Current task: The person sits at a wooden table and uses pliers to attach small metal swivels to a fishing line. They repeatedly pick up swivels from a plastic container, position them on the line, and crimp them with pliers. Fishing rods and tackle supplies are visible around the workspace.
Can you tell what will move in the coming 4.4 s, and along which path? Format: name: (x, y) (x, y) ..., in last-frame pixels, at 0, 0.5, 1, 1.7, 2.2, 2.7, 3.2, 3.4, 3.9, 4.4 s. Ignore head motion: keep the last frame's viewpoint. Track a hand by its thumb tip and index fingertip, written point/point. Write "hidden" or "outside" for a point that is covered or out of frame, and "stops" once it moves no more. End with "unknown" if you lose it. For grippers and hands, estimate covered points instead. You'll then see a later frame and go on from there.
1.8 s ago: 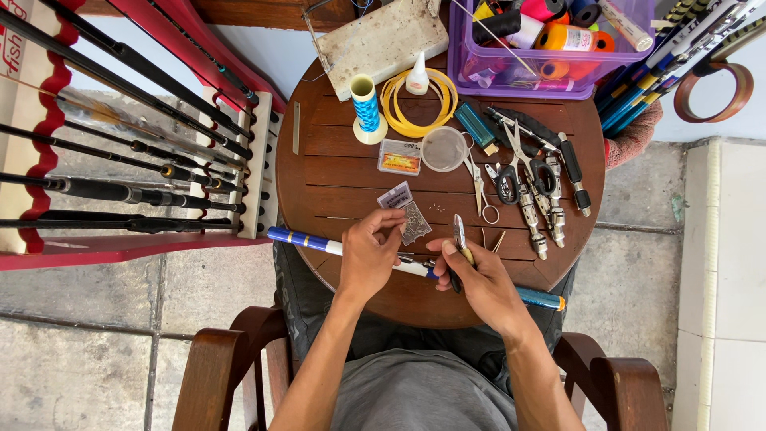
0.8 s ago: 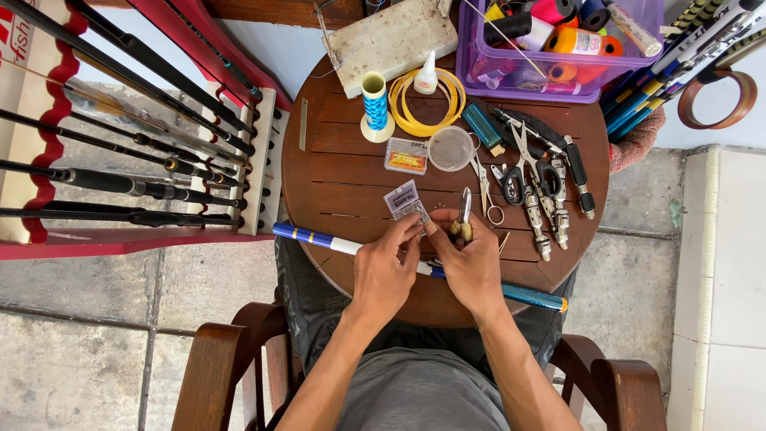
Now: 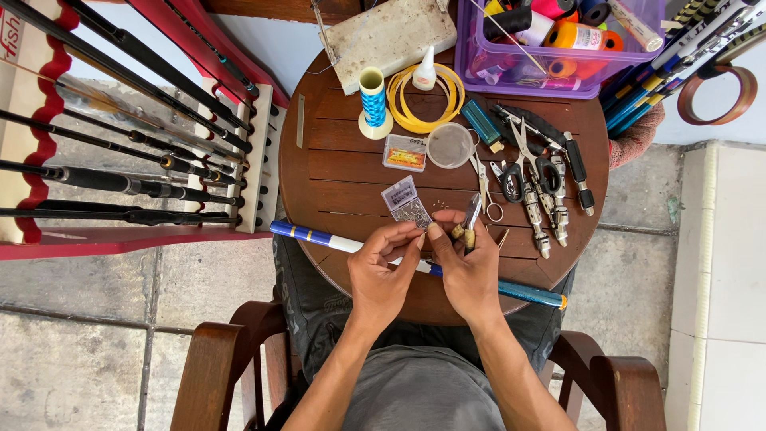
small pliers with black and yellowish handles: (468, 230) (459, 252) (441, 271) stops
right hand: (434, 226)/(436, 213) (442, 240)/(425, 250) (423, 265)/(417, 272) (424, 265)/(424, 279) (429, 263)/(418, 270) (429, 262)/(427, 278) (434, 262)/(432, 279) stops

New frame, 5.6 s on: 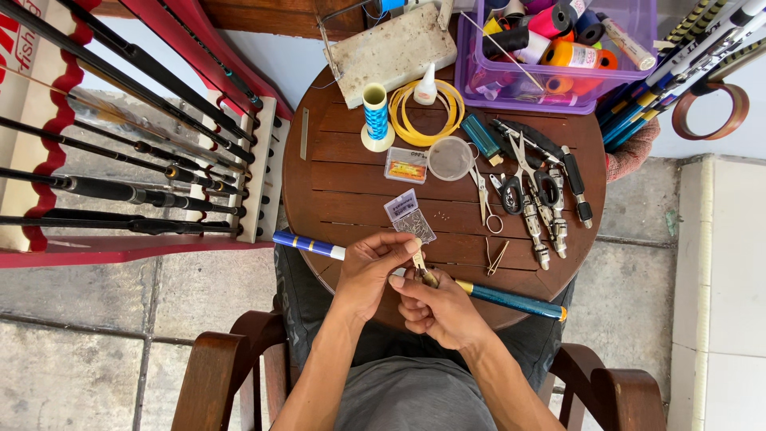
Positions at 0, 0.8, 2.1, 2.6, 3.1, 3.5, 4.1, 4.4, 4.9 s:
small pliers with black and yellowish handles: (424, 272) (425, 272) (422, 266) (432, 268) (512, 260) (507, 263) (499, 264) (496, 268) (489, 266)
left hand: (421, 245)/(415, 235) (423, 244)/(417, 233) (410, 229)/(412, 228) (413, 230)/(417, 230) (433, 235)/(447, 217) (431, 238)/(437, 220) (413, 235)/(420, 216) (416, 236)/(423, 216) (406, 238)/(412, 218)
right hand: (393, 279)/(412, 291) (392, 282)/(413, 289) (410, 266)/(403, 273) (422, 260)/(398, 264) (504, 260)/(480, 253) (497, 261)/(474, 256) (490, 262)/(467, 260) (486, 264)/(464, 261) (479, 263)/(457, 261)

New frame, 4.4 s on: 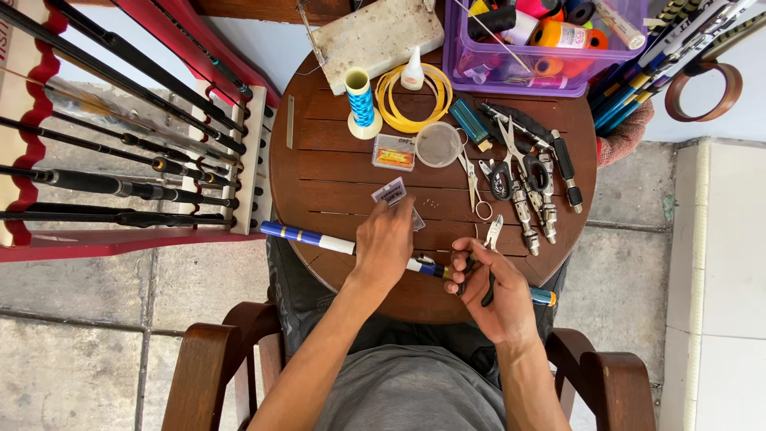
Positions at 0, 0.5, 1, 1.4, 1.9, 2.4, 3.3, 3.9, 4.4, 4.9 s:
small pliers with black and yellowish handles: (486, 253) (479, 250) (480, 251) (475, 249) (444, 213) (439, 206) (455, 242) (437, 272) (456, 256) (458, 251)
tiny metal swivel: hidden hidden hidden hidden hidden (405, 212) (421, 223) (409, 225) (414, 231) (413, 231)
left hand: (407, 222)/(414, 202) (396, 224)/(402, 204) (404, 221)/(413, 201) (397, 221)/(402, 203) (401, 219)/(398, 204) (403, 220)/(398, 206) (417, 240)/(409, 214) (408, 233)/(396, 216) (413, 241)/(399, 221) (411, 240)/(400, 220)
right hand: (476, 248)/(454, 246) (470, 248)/(448, 246) (469, 246)/(448, 245) (463, 245)/(442, 244) (418, 215)/(412, 210) (411, 214)/(410, 204) (427, 220)/(431, 215) (419, 244)/(428, 231) (422, 236)/(432, 219) (417, 238)/(432, 218)

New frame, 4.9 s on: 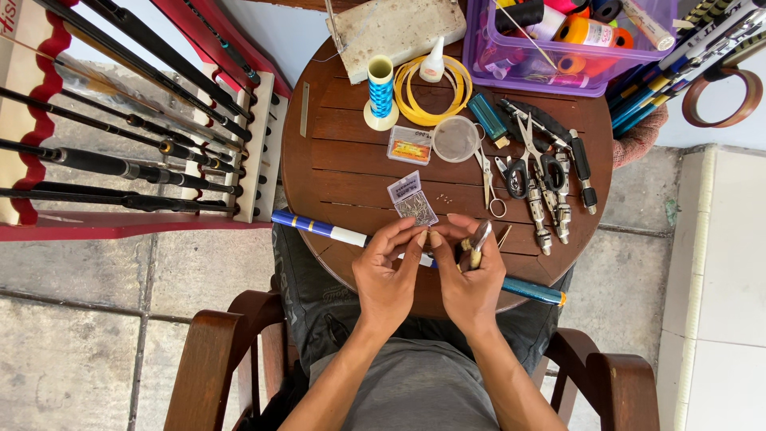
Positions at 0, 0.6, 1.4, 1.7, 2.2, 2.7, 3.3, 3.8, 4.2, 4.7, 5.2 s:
small pliers with black and yellowish handles: (474, 250) (481, 238) (439, 268) stops
left hand: (426, 238)/(416, 217) (426, 240)/(416, 220) (423, 244)/(409, 224) (421, 246)/(407, 226) stops
right hand: (432, 236)/(448, 216) (436, 235)/(452, 214) (423, 261)/(412, 270) (430, 264)/(413, 265) (427, 263)/(411, 263) (427, 265)/(417, 271) (433, 263)/(423, 274) (428, 261)/(424, 277) stops

